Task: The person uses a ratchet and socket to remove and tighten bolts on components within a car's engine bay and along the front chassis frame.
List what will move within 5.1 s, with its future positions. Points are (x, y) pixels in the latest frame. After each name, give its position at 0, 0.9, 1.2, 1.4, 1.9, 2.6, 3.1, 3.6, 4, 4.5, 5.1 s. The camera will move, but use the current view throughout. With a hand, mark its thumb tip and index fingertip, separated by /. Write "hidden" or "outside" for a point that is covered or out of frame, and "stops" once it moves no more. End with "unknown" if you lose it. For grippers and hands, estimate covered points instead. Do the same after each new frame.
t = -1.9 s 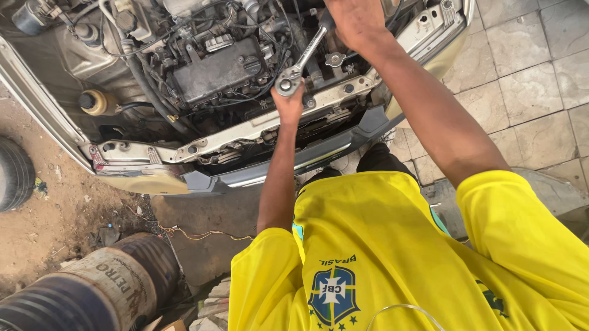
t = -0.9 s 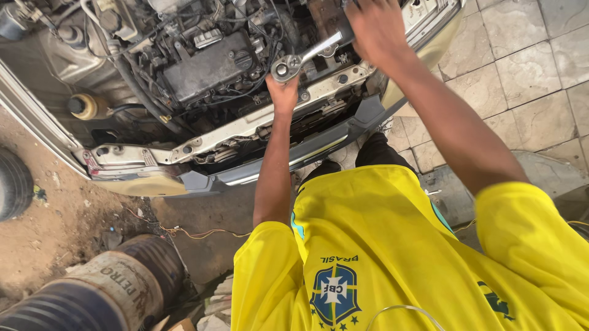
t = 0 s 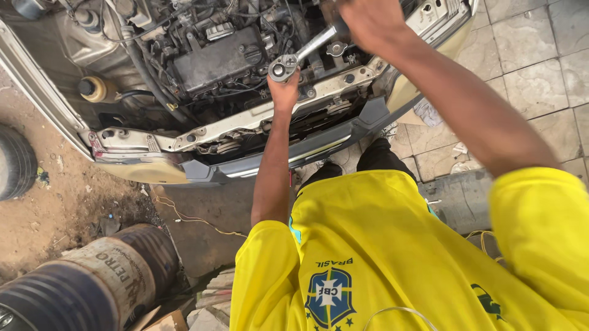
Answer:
chrome ratchet wrench with black grip and socket extension: (322, 39) (332, 34) (333, 95) (307, 108) (339, 52) (255, 78) (344, 75) (280, 46) (323, 112) (319, 23) (283, 123)
left hand: (298, 67)/(293, 61) (307, 69)/(306, 60) (310, 69)/(310, 66) (308, 69)/(307, 67) (310, 67)/(308, 62) (311, 70)/(307, 64) (314, 71)/(315, 71) (315, 77)/(314, 79) (313, 83)/(309, 80) (315, 78)/(315, 78) (301, 77)/(298, 78)
right hand: (358, 20)/(347, 4) (369, 28)/(363, 14) (357, 143)/(342, 93) (304, 165)/(296, 132) (379, 74)/(382, 68) (229, 98)/(244, 75) (372, 101)/(362, 88) (242, 30)/(254, 30) (344, 147)/(343, 151) outside (289, 187)/(288, 182)

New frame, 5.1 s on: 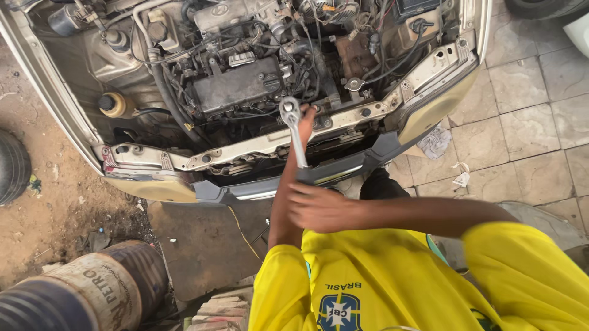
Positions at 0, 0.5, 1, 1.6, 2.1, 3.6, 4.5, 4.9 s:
chrome ratchet wrench with black grip and socket extension: (299, 152) (359, 98) (276, 84) (332, 133) (333, 71) (286, 81) (356, 108) (380, 99)
left hand: (316, 107)/(313, 109) (330, 119)/(329, 115) (336, 112)/(332, 113) (320, 106)/(315, 106) (331, 115)/(328, 117) (327, 113)/(323, 109) (321, 109)/(318, 103) (339, 100)/(339, 105)
right hand: (307, 217)/(306, 211) (388, 54)/(394, 57) (250, 83)/(244, 79) (355, 179)/(352, 163) (320, 12)/(329, 11) (264, 64)/(256, 50) (413, 124)/(395, 128) (429, 128)/(418, 127)

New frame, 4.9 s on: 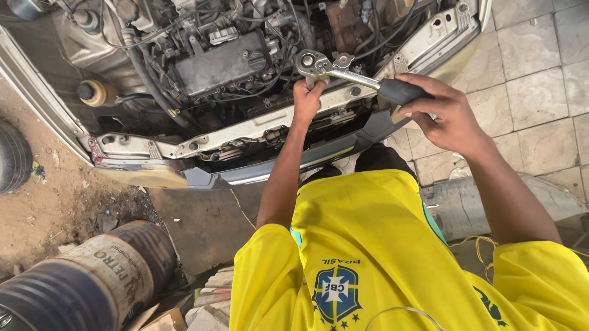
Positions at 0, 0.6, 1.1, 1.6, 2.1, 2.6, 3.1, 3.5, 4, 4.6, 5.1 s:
chrome ratchet wrench with black grip and socket extension: (364, 81) (366, 92) (368, 63) (296, 72) (319, 131) (378, 104) (320, 31) (300, 130) (380, 101) (287, 101) (361, 103)
left hand: (324, 81)/(325, 86) (329, 85)/(326, 93) (329, 87)/(328, 89) (334, 97)/(324, 87) (336, 94)/(331, 96) (336, 91)/(331, 98) (333, 91)/(330, 85) (332, 99)/(330, 95) (334, 98)/(337, 93) (341, 92)/(337, 93) (334, 86)/(329, 82)
right hand: (413, 115)/(400, 115) (403, 128)/(399, 124) (422, 25)/(434, 7) (221, 47)/(219, 33) (282, 201)/(261, 192) (430, 110)/(419, 104) unknown

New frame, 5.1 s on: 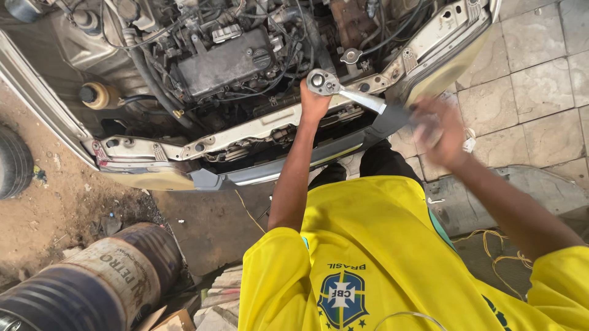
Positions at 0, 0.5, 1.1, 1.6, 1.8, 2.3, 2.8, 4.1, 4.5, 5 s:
chrome ratchet wrench with black grip and socket extension: (368, 101) (297, 64) (362, 102) (300, 53) (285, 102) (370, 105) (316, 33) (365, 16) (293, 97) (369, 81)
left hand: (339, 84)/(333, 80) (349, 90)/(342, 84) (333, 83)/(327, 81) (349, 87)/(345, 89) (337, 85)/(332, 87) (334, 93)/(328, 90) (349, 83)/(345, 80) (347, 79)/(345, 82) (340, 78)/(335, 74) (337, 84)/(328, 76)
right hand: (416, 125)/(414, 109) (213, 66)/(216, 76) (406, 118)/(397, 106) (242, 22)/(245, 2) (241, 149)/(247, 144) (413, 132)/(400, 126) (286, 15)/(293, 8) outside (270, 142)/(262, 138) (415, 100)/(405, 77)

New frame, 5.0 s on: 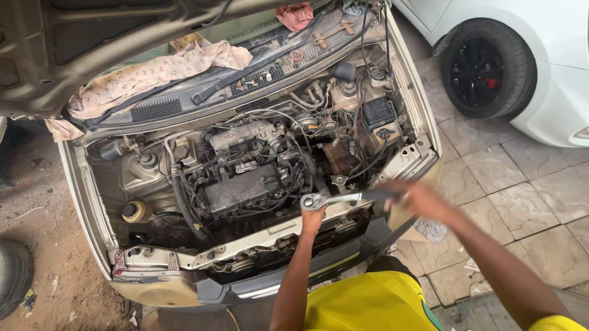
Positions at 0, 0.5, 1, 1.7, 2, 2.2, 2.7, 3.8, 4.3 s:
chrome ratchet wrench with black grip and socket extension: (351, 197) (300, 172) (336, 218) (311, 180) (312, 241) (345, 220) (388, 206) (483, 256) (482, 248)
left hand: (328, 201)/(321, 195) (333, 197)/(328, 204) (328, 205)/(321, 201) (340, 213)/(338, 207) (330, 206)/(326, 205) (331, 205)/(327, 201) (346, 204)/(341, 197) (324, 221)/(320, 215) (324, 217)/(319, 213)
right hand: (383, 207)/(373, 192) (276, 163)/(273, 157) (357, 250)/(344, 237) (273, 170)/(274, 152) (330, 269)/(305, 265) (369, 254)/(352, 243) (335, 202)/(341, 183) (450, 247)/(469, 240) (448, 243)/(463, 231)

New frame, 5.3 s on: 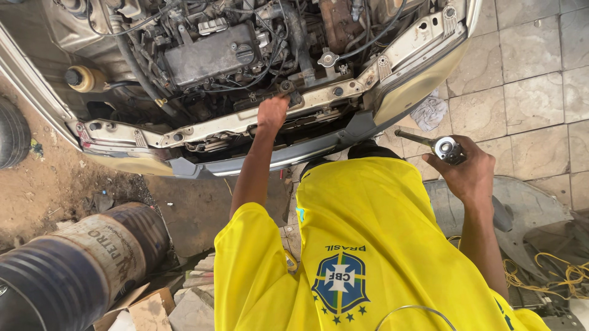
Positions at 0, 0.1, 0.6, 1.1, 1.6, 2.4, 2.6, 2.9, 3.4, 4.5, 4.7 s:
chrome ratchet wrench with black grip and socket extension: (462, 167) (461, 167) (458, 169) (462, 185) (497, 174) (523, 145) (518, 146) (515, 149) (515, 152) (458, 163) (452, 169)
small dark bolt: hidden hidden (280, 97) (357, 37) (441, 2) hidden hidden hidden hidden hidden hidden
left hand: (285, 107)/(286, 101) (287, 104)/(284, 98) (291, 90)/(292, 97) (369, 32)/(366, 43) (454, 2)/(439, 7) (446, 12)/(448, 3) (447, 15)/outside (445, 19)/outside (417, 16)/(420, 2) (299, 105)/(291, 92) (306, 104)/(292, 90)
right hand: (426, 156)/(447, 144) (425, 156)/(446, 144) (424, 158)/(443, 145) (430, 166)/(452, 153) (471, 155)/(492, 148) (494, 131)/(510, 123) (489, 135)/(505, 126) (487, 137)/(503, 127) (483, 138)/(498, 127) (418, 161)/(428, 140) (414, 164)/(424, 145)

